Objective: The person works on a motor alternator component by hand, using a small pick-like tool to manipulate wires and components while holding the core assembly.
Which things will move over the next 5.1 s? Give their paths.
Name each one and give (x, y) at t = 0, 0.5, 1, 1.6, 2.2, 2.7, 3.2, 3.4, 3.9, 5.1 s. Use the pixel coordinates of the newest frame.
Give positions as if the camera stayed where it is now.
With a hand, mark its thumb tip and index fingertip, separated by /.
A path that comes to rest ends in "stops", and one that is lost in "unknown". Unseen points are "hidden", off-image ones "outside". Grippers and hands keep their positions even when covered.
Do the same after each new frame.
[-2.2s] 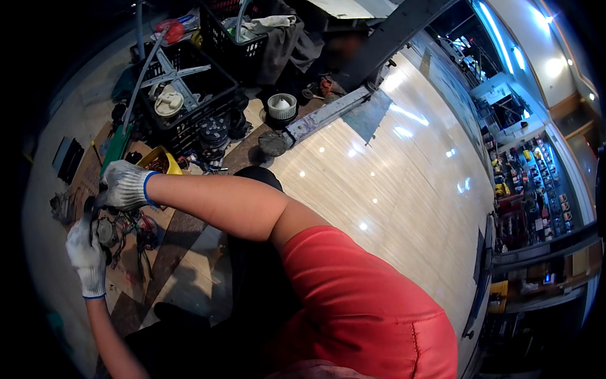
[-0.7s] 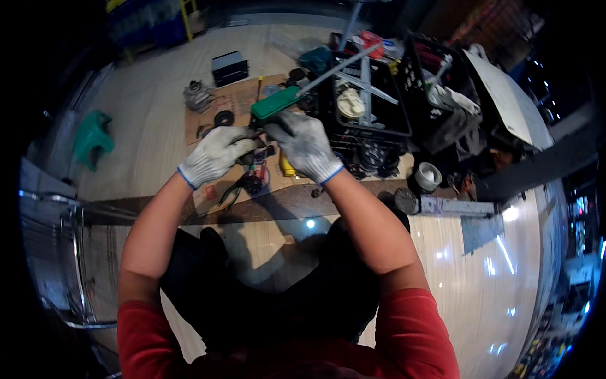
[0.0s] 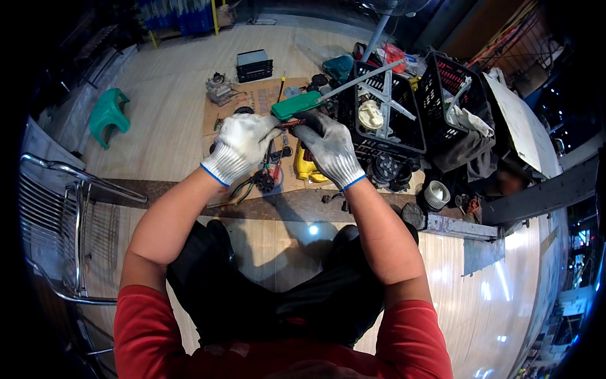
small twisted copper wire bundle: (289, 123) (288, 126) (289, 134) (288, 127) (287, 133) (288, 134) (288, 129) (288, 135) (284, 138) (293, 128)
left hand: (275, 132)/(270, 125) (272, 135)/(272, 126) (279, 141)/(278, 138) (275, 134)/(272, 126) (273, 137)/(271, 128) (279, 142)/(277, 144) (272, 132)/(270, 124) (275, 145)/(273, 142) (264, 142)/(268, 131) (275, 142)/(273, 130)
right hand: (298, 130)/(301, 118) (301, 129)/(304, 120) (297, 131)/(304, 126) (300, 128)/(302, 124) (300, 135)/(304, 132) (303, 136)/(308, 128) (303, 132)/(309, 128) (300, 138)/(306, 129) (300, 140)/(303, 140) (304, 136)/(313, 126)

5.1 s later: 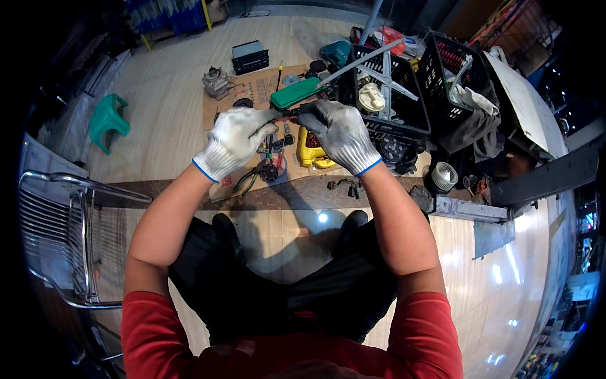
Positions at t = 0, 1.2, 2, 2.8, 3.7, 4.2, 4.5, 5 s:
small twisted copper wire bundle: (289, 114) (287, 114) (285, 113) (281, 113) (286, 116) (284, 116) (306, 93) (352, 70)
left hand: (271, 129)/(269, 117) (265, 122)/(260, 114) (262, 117)/(270, 103) (266, 121)/(254, 113) (273, 124)/(257, 122) (272, 125)/(257, 125) (268, 123)/(259, 110) (258, 149)/(246, 143)
right hand: (300, 121)/(309, 110) (316, 112)/(320, 101) (306, 110)/(299, 111) (305, 108)/(302, 108) (309, 108)/(311, 103) (305, 107)/(311, 103) (332, 96)/(327, 99) (366, 85)/(354, 90)

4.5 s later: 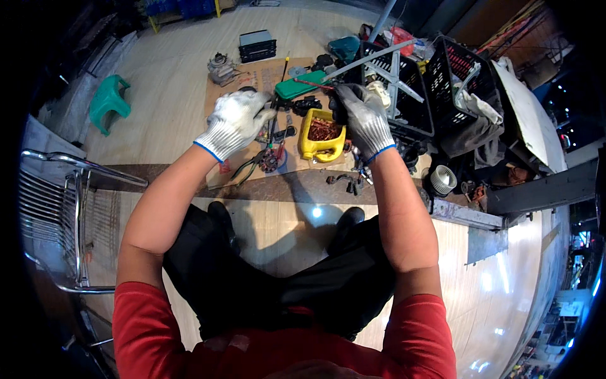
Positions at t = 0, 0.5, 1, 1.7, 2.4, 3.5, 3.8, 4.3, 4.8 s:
small twisted copper wire bundle: (313, 84) (362, 64) (356, 64) (323, 97) (299, 110) stops
left hand: (272, 111)/(264, 98) (259, 138)/(248, 131) (259, 138)/(247, 130) (270, 107)/(267, 102) (282, 122)/(272, 115) (281, 111)/(272, 112) (281, 109)/(272, 112) (279, 101)/(268, 103) (278, 105)/(266, 113)
right hand: (340, 89)/(333, 92) (374, 80)/(362, 84) (370, 78)/(359, 84) (333, 98)/(336, 94) (319, 103)/(319, 103) (322, 102)/(319, 101) (321, 101)/(318, 100) (317, 109)/(317, 102) (315, 111)/(319, 104)

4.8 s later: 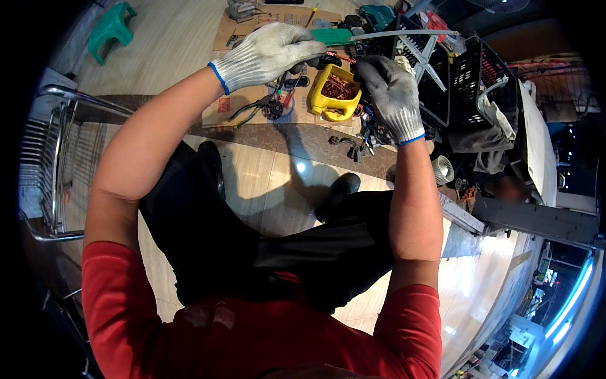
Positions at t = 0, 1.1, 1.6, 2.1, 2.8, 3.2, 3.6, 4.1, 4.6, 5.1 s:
round motor armature with copper windings: (273, 109) (273, 109) (273, 109) (273, 109) (273, 109) (273, 109) (268, 110) (287, 83) (355, 70) (327, 39)
left hand: (320, 48)/(299, 54) (277, 68)/(263, 63) (279, 67)/(266, 63) (280, 70)/(268, 65) (280, 63)/(265, 60) (267, 73)/(262, 65) (255, 74)/(246, 67) (268, 37)/(262, 34) (329, 36)/(340, 53) (301, 20)/(316, 27)
right hand: (360, 67)/(362, 61) (362, 81)/(372, 87) (353, 88)/(363, 92) (324, 122)/(331, 119) (287, 116)/(288, 115) (273, 120)/(276, 121) (275, 115)/(277, 117) (281, 77)/(282, 87) (344, 66)/(339, 67) (336, 68)/(339, 66)

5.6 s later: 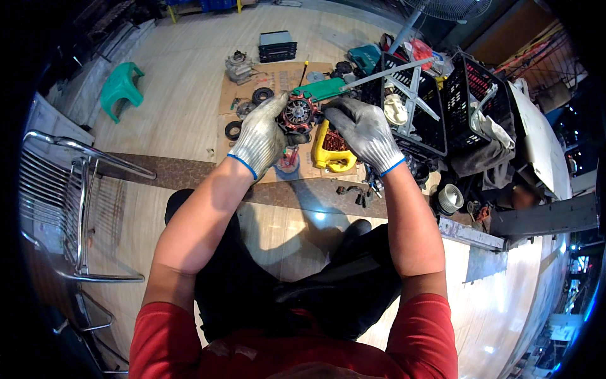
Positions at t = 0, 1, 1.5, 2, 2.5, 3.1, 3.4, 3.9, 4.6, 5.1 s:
round motor armature with copper windings: (298, 113) (267, 88) (250, 84) (228, 75) (257, 89) (258, 91) (210, 77) (243, 98) (318, 151) (318, 143)
left hand: (281, 94)/(298, 95) (247, 72)/(267, 69) (218, 77)/(256, 74) (202, 70)/(239, 57) (234, 69)/(264, 75) (231, 66)/(260, 68) (201, 66)/(222, 56) unknown
right hand: (329, 114)/(330, 106) (292, 141)/(294, 134) (289, 143)/(294, 134) (337, 115)/(341, 107) (322, 138)/(333, 102) (312, 121)/(305, 113) (369, 122)/(369, 113) (488, 311)/(490, 314) (423, 346)/(431, 336) (322, 175)/(315, 169)

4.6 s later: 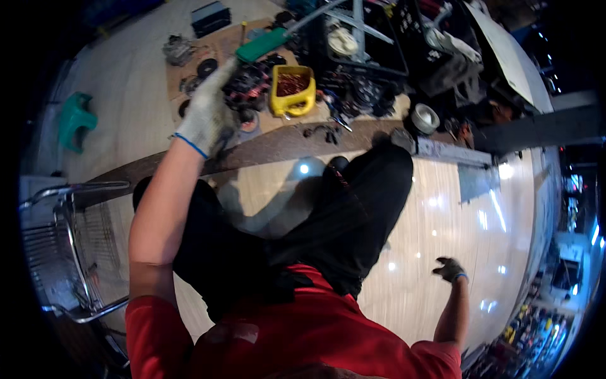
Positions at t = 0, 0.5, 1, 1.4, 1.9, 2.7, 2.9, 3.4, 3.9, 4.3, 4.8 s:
round motor armature with copper windings: (247, 87) (249, 79) (236, 83) (221, 71) (223, 79) (214, 84) (207, 90) (231, 95) (231, 93) (231, 86) (206, 66)
left hand: (237, 60)/(254, 66) (234, 60)/(250, 62) (227, 64)/(236, 62) (201, 56)/(226, 55) (203, 60)/(226, 59) (188, 59)/(215, 59) (187, 61)/(212, 63) (210, 67)/(226, 70) (212, 67)/(223, 70) (206, 68)/(227, 69) (180, 56)/(212, 48)
right hand: (436, 275)/(442, 263) (265, 112)/(262, 112) (262, 114)/(258, 112) (271, 129)/(275, 127) (257, 126)/(257, 110) (263, 127)/(256, 118) (271, 131)/(265, 123) (250, 125)/(249, 119) (258, 116)/(256, 116) (251, 143)/(253, 136) (282, 138)/(273, 136)

